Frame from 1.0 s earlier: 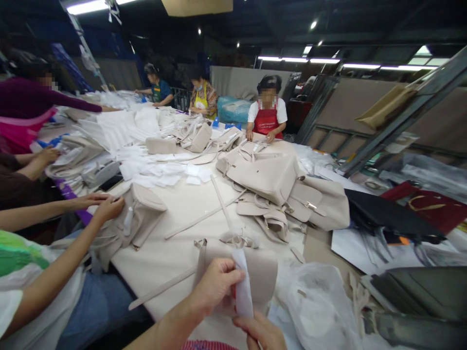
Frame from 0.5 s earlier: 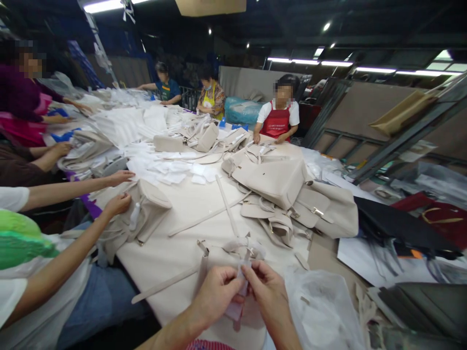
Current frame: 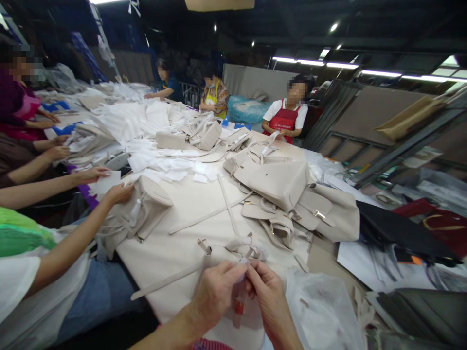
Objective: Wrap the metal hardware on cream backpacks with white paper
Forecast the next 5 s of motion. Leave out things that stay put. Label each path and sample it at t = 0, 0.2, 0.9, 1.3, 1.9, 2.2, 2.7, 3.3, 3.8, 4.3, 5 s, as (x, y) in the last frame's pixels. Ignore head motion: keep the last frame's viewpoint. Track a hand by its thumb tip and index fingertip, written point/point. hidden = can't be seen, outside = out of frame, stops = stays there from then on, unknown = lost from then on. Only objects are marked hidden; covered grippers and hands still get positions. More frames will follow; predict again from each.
white wrapping paper: (242, 274) (239, 274) (241, 278) (239, 282) (238, 292) (245, 291) (252, 280) (254, 277) (258, 272) (246, 270) (245, 270)
cream backpack: (235, 282) (235, 284) (237, 287) (237, 285) (240, 282) (241, 277) (253, 274) (257, 281) (259, 279) (246, 278) (235, 276)
piece of clear tape: hidden hidden hidden hidden hidden hidden hidden outside outside (274, 312) (247, 265)
left hand: (239, 278)/(249, 272) (234, 271)/(245, 264) (238, 276)/(244, 270) (238, 277)/(246, 273) (247, 270)/(245, 278) (251, 276)/(251, 283) (259, 273)/(252, 274) (258, 269)/(253, 266) (260, 261)/(253, 258) (253, 261)/(250, 271) (244, 269)/(248, 278)
right hand: (246, 262)/(241, 270) (245, 263)/(243, 264) (247, 271)/(245, 271) (244, 270)/(239, 272) (246, 270)/(241, 276) (251, 272)/(247, 280) (285, 313)/(274, 297) outside outside (271, 301)/(271, 321) (246, 266)/(253, 282)

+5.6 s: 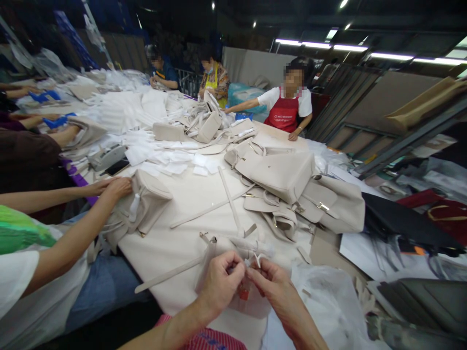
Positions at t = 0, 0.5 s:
white wrapping paper: (246, 268) (239, 280)
right hand: (245, 268)/(248, 275) (245, 267)/(252, 264)

